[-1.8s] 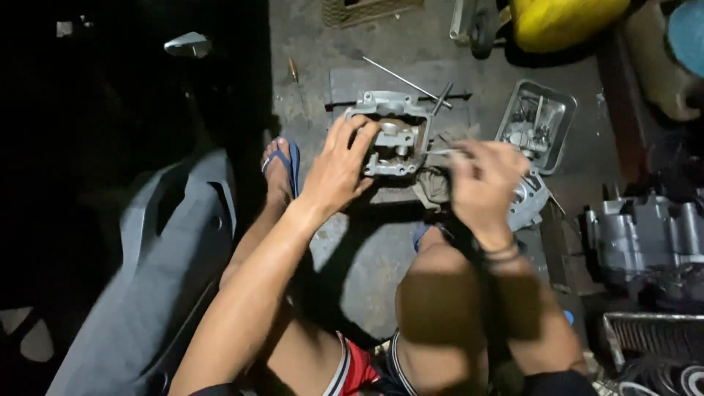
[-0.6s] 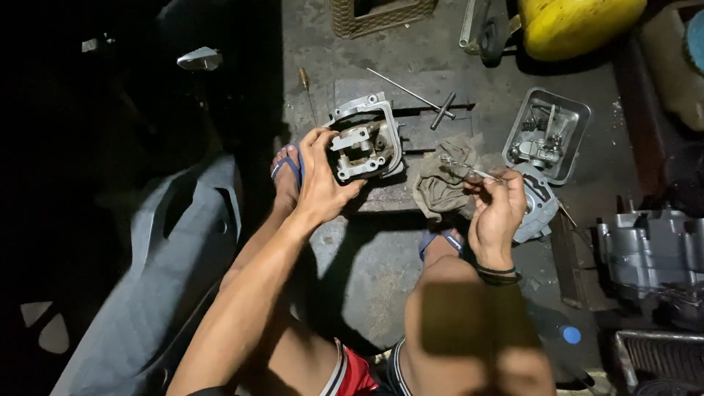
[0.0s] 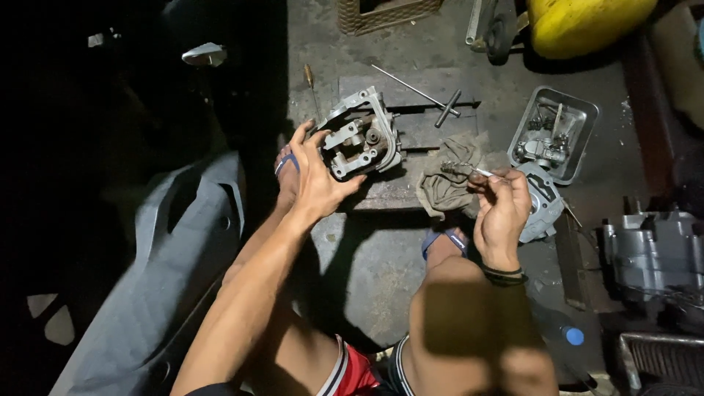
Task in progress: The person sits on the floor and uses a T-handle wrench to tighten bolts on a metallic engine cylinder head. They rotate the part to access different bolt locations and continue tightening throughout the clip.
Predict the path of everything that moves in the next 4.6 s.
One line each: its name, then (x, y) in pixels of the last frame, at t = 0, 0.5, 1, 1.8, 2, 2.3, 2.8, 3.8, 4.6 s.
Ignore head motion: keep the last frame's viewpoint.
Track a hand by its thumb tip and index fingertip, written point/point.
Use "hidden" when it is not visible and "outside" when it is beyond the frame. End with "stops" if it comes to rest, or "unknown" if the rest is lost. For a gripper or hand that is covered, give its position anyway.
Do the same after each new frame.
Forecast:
metal engine cylinder head: (359, 135) (364, 139) (386, 149) (390, 145) (394, 144) (399, 139) stops
T-handle wrench: (431, 99) (431, 99) (431, 99) (431, 99) (431, 99) (431, 99) (431, 99) (431, 99) (444, 88)
small silver metal tool: (473, 169) (468, 168) (465, 167) (475, 163) (424, 184) (407, 174) (406, 169) (431, 169) (437, 164)
left hand: (362, 176)/(327, 131) (364, 180)/(339, 136) (373, 186)/(374, 154) (384, 191)/(379, 148) (386, 189)/(382, 144) (389, 187)/(388, 142) (393, 185)/(392, 142) (391, 181)/(389, 135) (386, 182)/(390, 135)
right hand: (494, 178)/(496, 174) (488, 180)/(490, 174) (485, 178)/(487, 171) (491, 175)/(496, 167) (444, 196)/(447, 186) (417, 176)/(420, 170) (418, 169)/(428, 170) (461, 171)/(470, 172) (464, 96)/(476, 91)

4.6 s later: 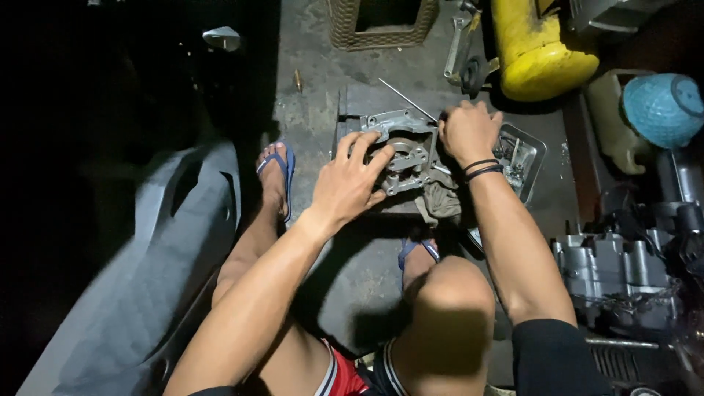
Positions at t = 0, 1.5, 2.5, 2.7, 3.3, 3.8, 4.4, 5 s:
T-handle wrench: (427, 114) (486, 212) (466, 207) (469, 209) (473, 202) (472, 198) (472, 192) (467, 190)
left hand: (379, 193)/(390, 148) (395, 199)/(404, 159) stops
right hand: (442, 124)/(451, 121) (477, 198)/(460, 201) (458, 190)/(446, 197) (460, 191)/(447, 198) (464, 186)/(456, 200) (461, 181)/(453, 196) (466, 177)/(455, 192) (459, 176)/(452, 190)

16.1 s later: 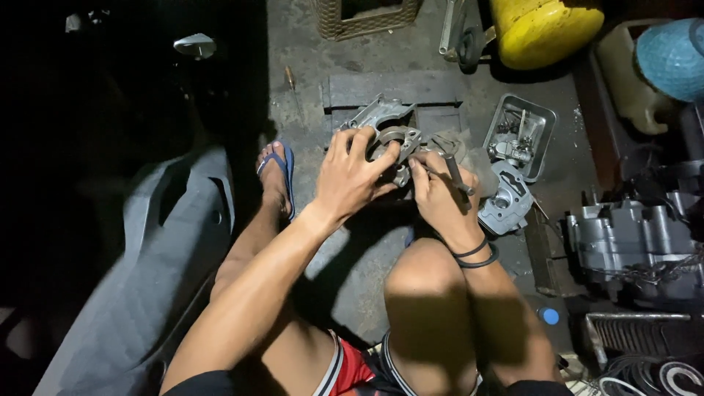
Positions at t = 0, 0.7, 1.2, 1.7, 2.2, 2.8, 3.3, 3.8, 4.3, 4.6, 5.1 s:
T-handle wrench: (447, 178) (457, 177) (451, 179) (452, 178) (450, 179) (448, 180) (445, 177) (456, 174) (455, 176) (452, 178) (465, 178)

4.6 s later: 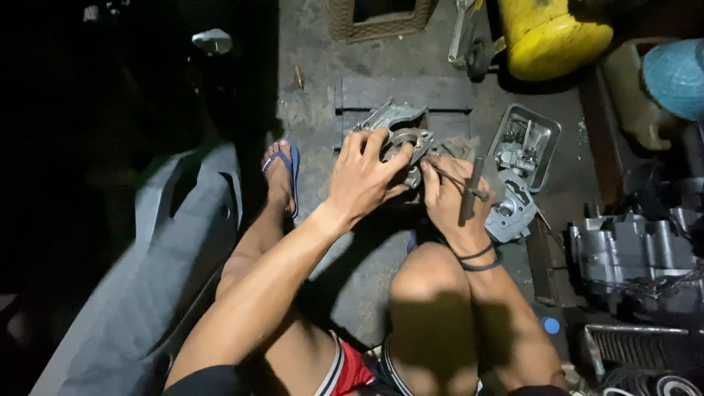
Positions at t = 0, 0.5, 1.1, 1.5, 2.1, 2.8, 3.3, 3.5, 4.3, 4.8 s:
T-handle wrench: (460, 184) (473, 183) (468, 180) (474, 182) (463, 180) (462, 178) (463, 183) (472, 175) (467, 179) (465, 180)

